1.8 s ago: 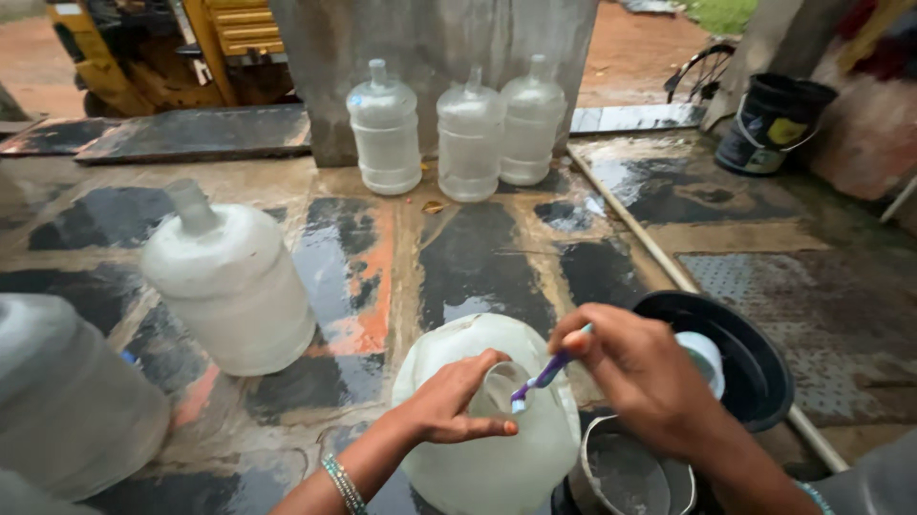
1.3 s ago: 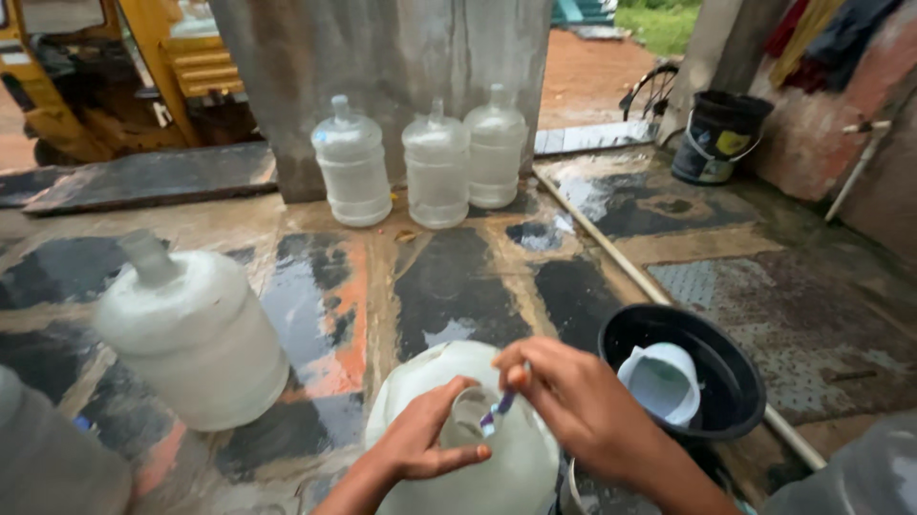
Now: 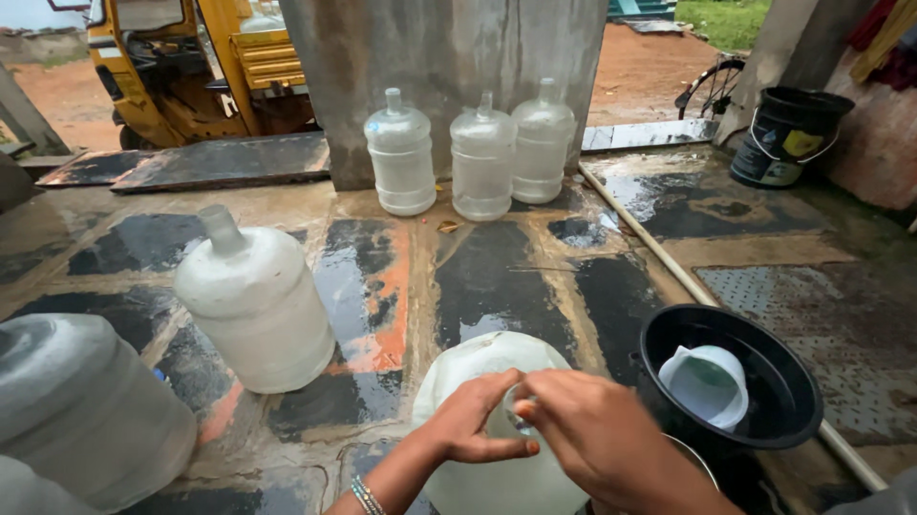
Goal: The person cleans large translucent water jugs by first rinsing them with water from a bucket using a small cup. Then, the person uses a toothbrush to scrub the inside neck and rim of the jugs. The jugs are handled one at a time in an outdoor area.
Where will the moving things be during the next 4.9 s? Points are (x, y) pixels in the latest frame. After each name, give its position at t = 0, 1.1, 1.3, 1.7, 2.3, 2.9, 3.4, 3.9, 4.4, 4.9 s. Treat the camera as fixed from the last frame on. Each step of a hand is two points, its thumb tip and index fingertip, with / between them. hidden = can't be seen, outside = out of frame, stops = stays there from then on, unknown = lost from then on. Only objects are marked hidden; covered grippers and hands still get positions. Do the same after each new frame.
purple toothbrush: (521, 419) (532, 423) (539, 422) (536, 414) (530, 405) (548, 401) (545, 400) (544, 399) (546, 403) (540, 407)
large translucent water jug: (496, 429) (499, 441) (502, 445) (507, 434) (502, 437) (506, 441) stops
left hand: (534, 450)/(535, 393) (538, 462)/(533, 402) (540, 462)/(534, 403) (547, 444)/(528, 371) (521, 450)/(535, 381) (498, 436)/(540, 401) (491, 427)/(545, 396) (497, 444)/(545, 391) (521, 459)/(549, 389) (528, 457)/(543, 391)
right hand: (532, 411)/(533, 405) (547, 425)/(551, 426) (547, 404)/(547, 405) (534, 400)/(540, 399) (529, 381)/(530, 384) (554, 377)/(554, 385) (560, 370)/(549, 380) (557, 368)/(550, 378) (554, 372)/(548, 379) (541, 381)/(543, 388)

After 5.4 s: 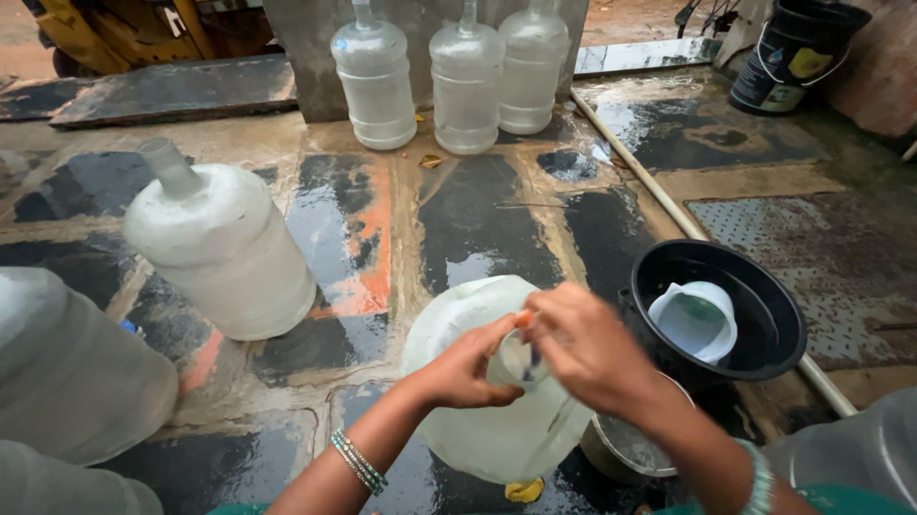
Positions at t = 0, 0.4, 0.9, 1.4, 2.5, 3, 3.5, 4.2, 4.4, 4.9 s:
purple toothbrush: (533, 353) (527, 363) (523, 363) (536, 356) (528, 335) (527, 345) (545, 314) (528, 321) (561, 308) (571, 309)
large translucent water jug: (496, 381) (495, 382) (493, 381) (498, 384) (482, 373) (473, 382) (479, 367) (463, 376) (462, 371) (473, 370)
left hand: (517, 394)/(536, 328) (518, 397)/(536, 331) (517, 393)/(535, 330) (533, 396)/(530, 326) (526, 371)/(504, 305) (511, 395)/(525, 334) (534, 369)/(508, 305) (512, 379)/(510, 312) stops
right hand: (531, 317)/(535, 333) (520, 329)/(525, 328) (521, 330)/(530, 337) (546, 329)/(553, 339) (544, 307)/(535, 310) (540, 318)/(533, 322) (572, 285)/(561, 290) (544, 294)/(536, 304) (604, 262)/(585, 275) (611, 262)/(593, 273)

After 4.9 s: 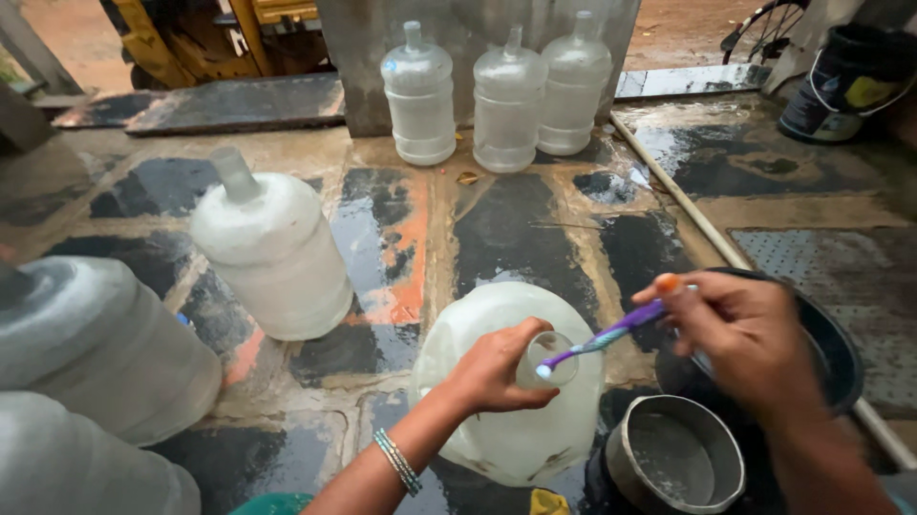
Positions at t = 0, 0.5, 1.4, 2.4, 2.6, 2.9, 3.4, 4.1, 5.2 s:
purple toothbrush: (613, 332) (603, 339) (564, 351) (574, 350) (607, 341) (577, 346) (566, 352) (607, 342) (613, 350)
left hand: (551, 393)/(549, 335) (546, 394)/(547, 338) (553, 391)/(552, 330) (564, 405)/(548, 331) (556, 397)/(548, 326) (548, 385)/(558, 317) (534, 340)/(559, 318) (528, 353)/(555, 310) (537, 378)/(557, 321)
right hand: (659, 288)/(639, 297) (646, 300)/(628, 309) (585, 315)/(575, 328) (591, 315)/(583, 330) (639, 301)/(623, 316) (595, 308)/(587, 322) (587, 315)/(577, 325) (646, 296)/(627, 326) (650, 305)/(632, 326)

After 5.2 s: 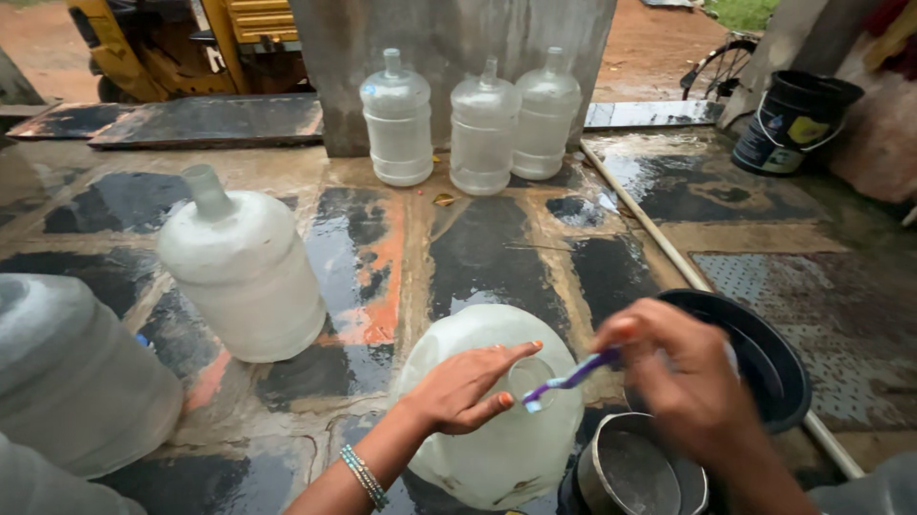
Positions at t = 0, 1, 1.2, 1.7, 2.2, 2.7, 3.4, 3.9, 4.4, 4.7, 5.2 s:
purple toothbrush: (582, 372) (594, 381) (550, 388) (558, 385) (584, 384) (589, 376) (553, 378) (550, 382) (569, 376) stops
left hand: (512, 402)/(531, 344) (530, 433)/(536, 359) (532, 435)/(532, 355) (543, 418)/(523, 350) (534, 433)/(543, 368) (535, 424)/(539, 361) (535, 431)/(542, 371) (531, 425)/(535, 367) (532, 424)/(537, 368) (530, 423)/(534, 365) (535, 424)/(526, 345)
right hand: (614, 327)/(599, 348) (609, 348)/(602, 374) (562, 361)/(563, 372) (575, 359)/(572, 366) (609, 347)/(596, 362) (627, 349)/(604, 354) (571, 351)/(562, 361) (574, 358)/(565, 368) (595, 343)/(582, 356) (595, 338)/(582, 355) (588, 345)/(578, 356)

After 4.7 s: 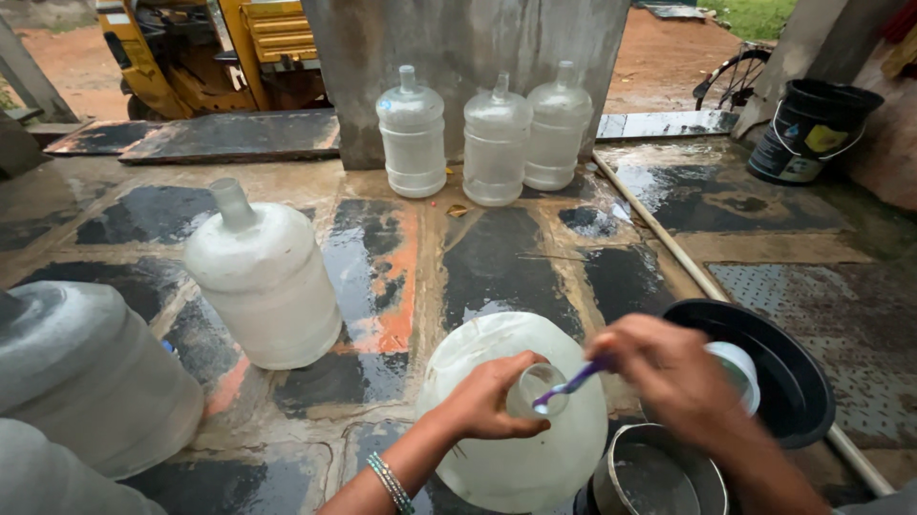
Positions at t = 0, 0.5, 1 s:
left hand: (544, 427)/(547, 370) (548, 429)/(539, 351) (527, 427)/(537, 361)

